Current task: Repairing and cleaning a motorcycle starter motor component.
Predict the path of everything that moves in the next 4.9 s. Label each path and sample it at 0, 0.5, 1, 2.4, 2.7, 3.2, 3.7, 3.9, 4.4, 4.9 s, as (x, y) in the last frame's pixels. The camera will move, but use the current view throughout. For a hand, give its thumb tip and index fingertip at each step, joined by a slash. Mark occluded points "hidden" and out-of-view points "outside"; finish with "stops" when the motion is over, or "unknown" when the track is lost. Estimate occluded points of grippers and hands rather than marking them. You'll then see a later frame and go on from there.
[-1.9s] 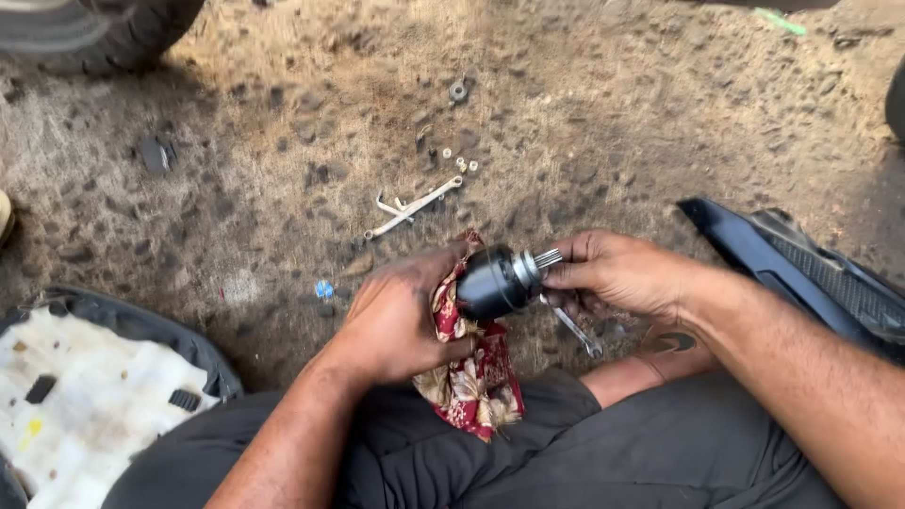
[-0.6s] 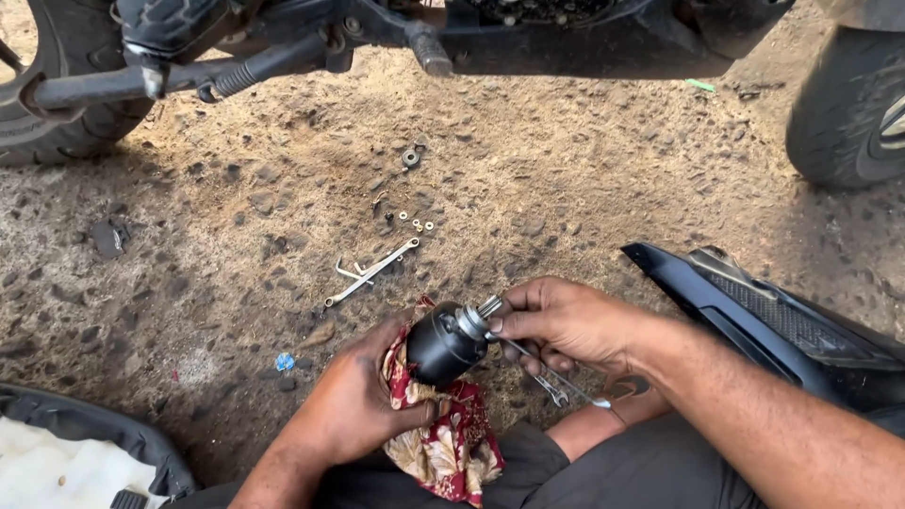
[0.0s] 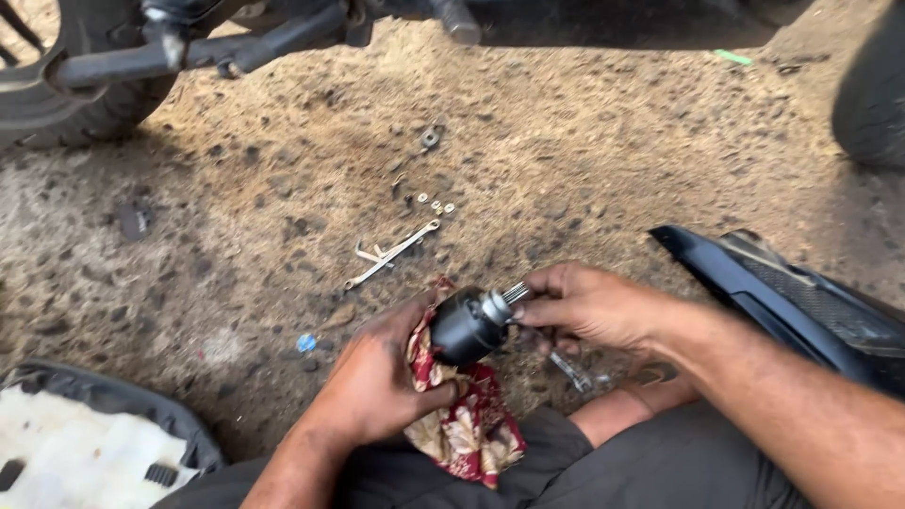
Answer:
black cylindrical starter motor: (471, 324) (464, 318) (472, 327) (457, 323) (454, 320) (453, 323) (455, 327) (452, 326) (460, 327) (419, 280)
red floral cloth: (470, 421) (472, 415) (468, 422) (460, 424) (457, 423) (454, 421) (454, 423) (451, 423) (447, 419) (433, 370)
offset ring spanner: (572, 341) (572, 338) hidden (543, 323) (539, 324) (535, 334) (540, 333) (539, 334) (548, 327) (524, 385)
left hand: (455, 393)/(432, 286) (454, 388)/(429, 287) (458, 400)/(444, 303) (447, 391)/(468, 324) (438, 384)/(471, 332) (429, 381)/(470, 332) (432, 381)/(471, 338) (427, 382)/(469, 334) (430, 376)/(476, 354) (408, 319)/(437, 297)
right hand: (522, 319)/(510, 313) (530, 288)/(522, 299) (529, 307)/(535, 307) (506, 312)/(503, 299) (511, 308)/(497, 290) (501, 309)/(498, 297) (515, 307)/(518, 285) (512, 310)/(518, 284) (539, 310)/(489, 254) (463, 411)/(458, 360)

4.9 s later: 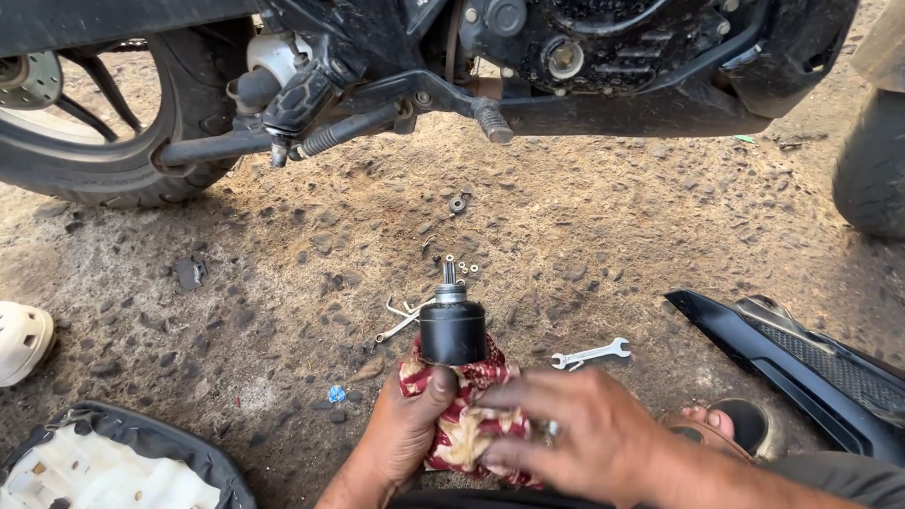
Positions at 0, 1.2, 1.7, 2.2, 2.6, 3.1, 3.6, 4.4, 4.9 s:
black cylindrical starter motor: (452, 329) (477, 346) (483, 343) (480, 326) (434, 334) (435, 336) (423, 325) (416, 322) (415, 324)
red floral cloth: (464, 417) (475, 417) (481, 413) (483, 379) (462, 411) (472, 417) (464, 383) (445, 373) (455, 395)
offset ring spanner: (552, 436) hidden (546, 482) (543, 445) (542, 420) (552, 438) hidden hidden (541, 446)
left hand: (444, 367)/(466, 346) (455, 386)/(475, 343) (440, 378)/(448, 320) (476, 363)/(441, 323) (480, 384)/(474, 345) (481, 394)/(473, 344) (461, 367)/(444, 335) (461, 366)/(448, 326) (453, 368)/(456, 337)
right hand: (493, 459)/(487, 408) (470, 444)/(470, 383) (479, 433)/(458, 386) (476, 405)/(475, 357) (486, 404)/(500, 402) (499, 379)/(500, 330) (484, 404)/(481, 397) (477, 398)/(478, 349) (485, 407)/(466, 400)

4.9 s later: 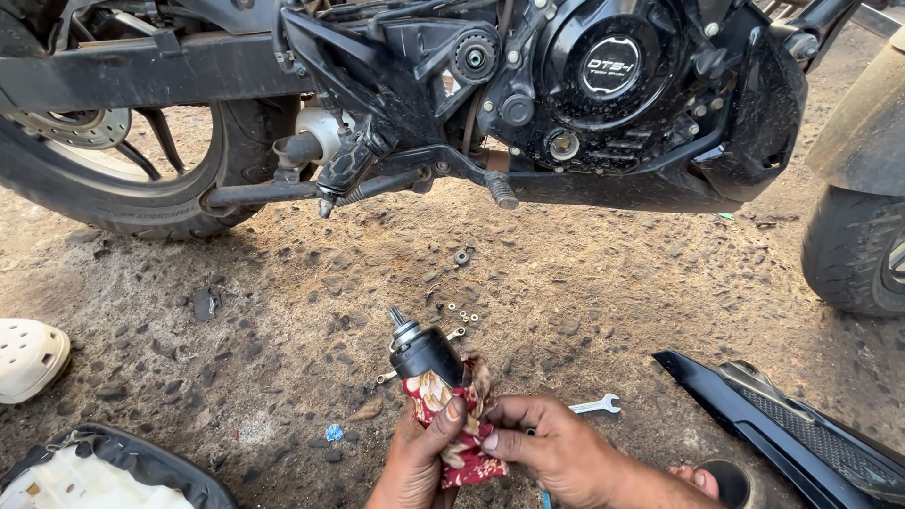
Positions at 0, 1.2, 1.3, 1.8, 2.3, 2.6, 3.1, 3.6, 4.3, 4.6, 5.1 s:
black cylindrical starter motor: (426, 358) (511, 417) (513, 420) (511, 385) (523, 375) (491, 391) (471, 377) (456, 366) (470, 382) (470, 390) (476, 391)
red floral cloth: (460, 428) (460, 420) (460, 425) (469, 417) (498, 417) (482, 432) (483, 435) (467, 417) (423, 394) stops
offset ring spanner: (540, 481) hidden hidden hidden hidden hidden (607, 461) (590, 453) (564, 441) (535, 458) (544, 415)
left hand: (461, 400)/(462, 373) (517, 471)/(444, 349) (518, 471)/(447, 358) (523, 440)/(431, 355) (507, 442)/(486, 394) (516, 464)/(489, 386) (495, 445)/(467, 375) (482, 417)/(440, 360) (470, 422)/(420, 352) (467, 419)/(420, 359) (465, 424)/(418, 351)
right hand: (487, 441)/(469, 434) (522, 463)/(504, 419) (517, 461)/(501, 422) (522, 441)/(514, 411) (545, 416)/(534, 412) (505, 449)/(485, 413) (570, 369)/(570, 349) (521, 461)/(518, 427) (564, 413)/(533, 418) (531, 424)/(519, 446) (552, 416)/(553, 441)

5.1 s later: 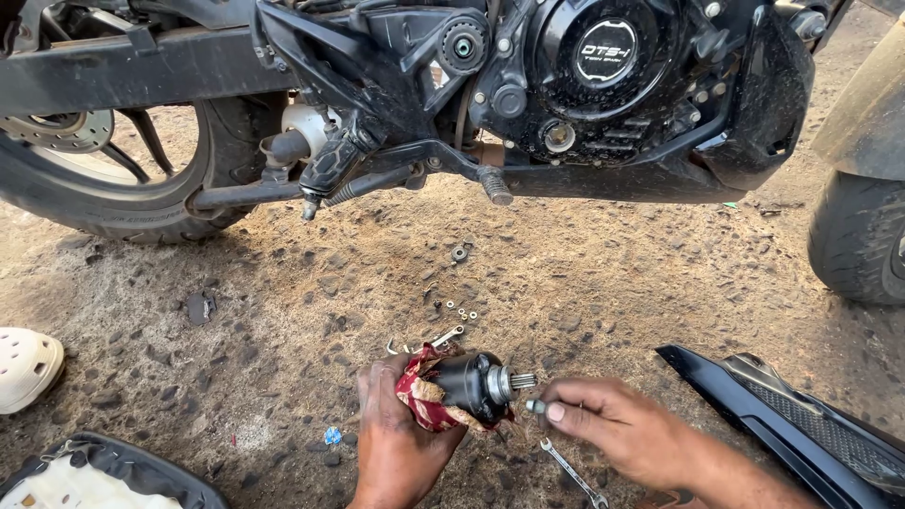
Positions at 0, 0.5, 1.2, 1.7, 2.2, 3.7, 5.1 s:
offset ring spanner: (544, 411) hidden hidden (525, 469) (528, 470) hidden hidden
right hand: (553, 413)/(553, 439) (525, 416)/(521, 439) (520, 426)/(522, 436) (524, 414)/(512, 444) (527, 414)/(515, 443) (515, 420)/(514, 416) (532, 418)/(528, 399)

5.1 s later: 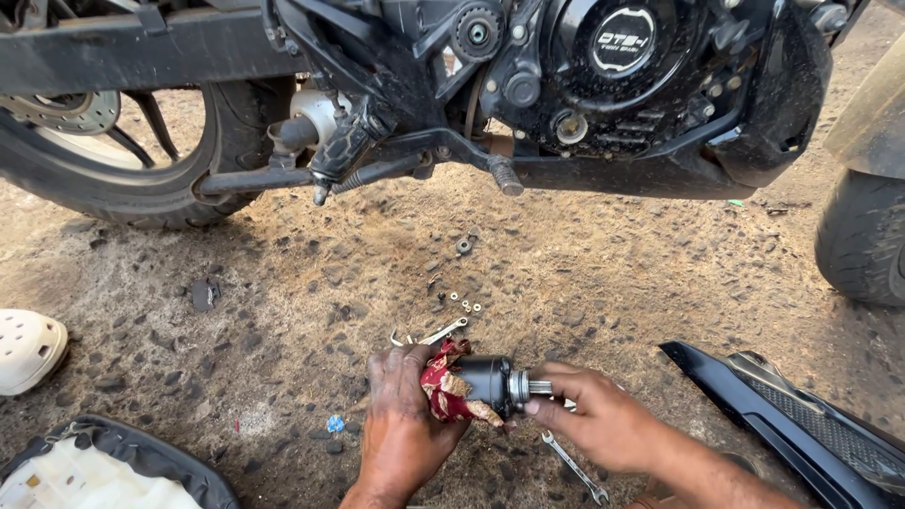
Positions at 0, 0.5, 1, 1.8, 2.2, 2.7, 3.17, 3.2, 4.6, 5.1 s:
offset ring spanner: hidden hidden (537, 459) (531, 456) (528, 454) (542, 444) hidden hidden (536, 450) (548, 435)
right hand: (538, 410)/(534, 392) (525, 416)/(525, 413) (534, 408)/(524, 427) (524, 413)/(523, 417) (531, 400)/(521, 410) (535, 411)/(527, 422) (530, 411)/(525, 400) (532, 410)/(528, 398) (533, 402)/(527, 419) (535, 403)/(536, 416)

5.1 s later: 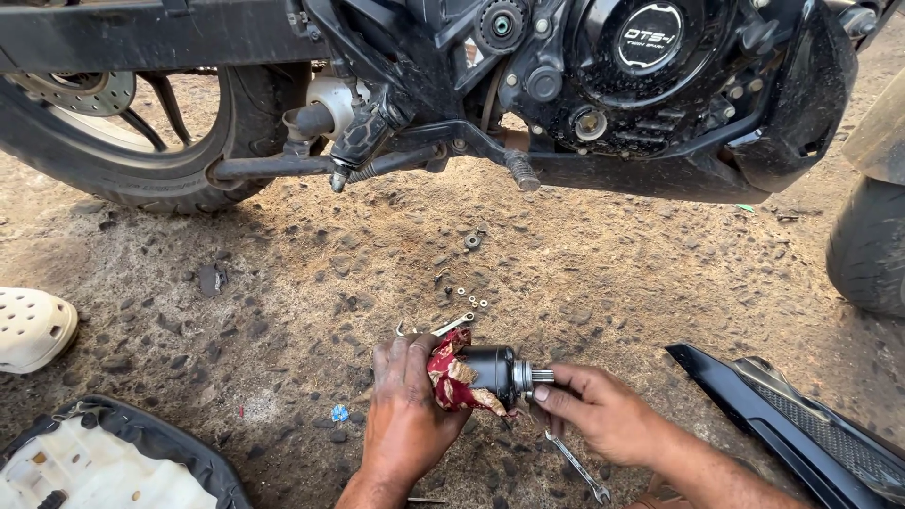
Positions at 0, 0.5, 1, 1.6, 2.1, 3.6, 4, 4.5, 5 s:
black cylindrical starter motor: (493, 376) (491, 374) (492, 370) (491, 367) (495, 366) (497, 358) stops
red floral cloth: (452, 378) (452, 375) (452, 373) (451, 376) (455, 375) (487, 417) (487, 414) (485, 410) (488, 400)
offset ring spanner: (552, 431) (547, 437) (542, 444) (545, 437) (547, 439) (565, 375) (579, 378) (579, 382) (584, 377)
left hand: (464, 404)/(433, 331) (465, 406)/(430, 330) (466, 406)/(428, 327) (470, 408)/(434, 331) (475, 417)/(427, 330) (496, 425)/(465, 361) (495, 426)/(468, 371) (494, 429)/(471, 372) (494, 430)/(479, 372)
right hand: (540, 399)/(540, 412) (537, 395)/(536, 397) (538, 389)/(526, 403) (538, 392)/(525, 406) (542, 389)/(535, 401) (524, 381)/(541, 379) (527, 383)/(534, 370) (532, 380)/(532, 367) (535, 381)/(540, 372)

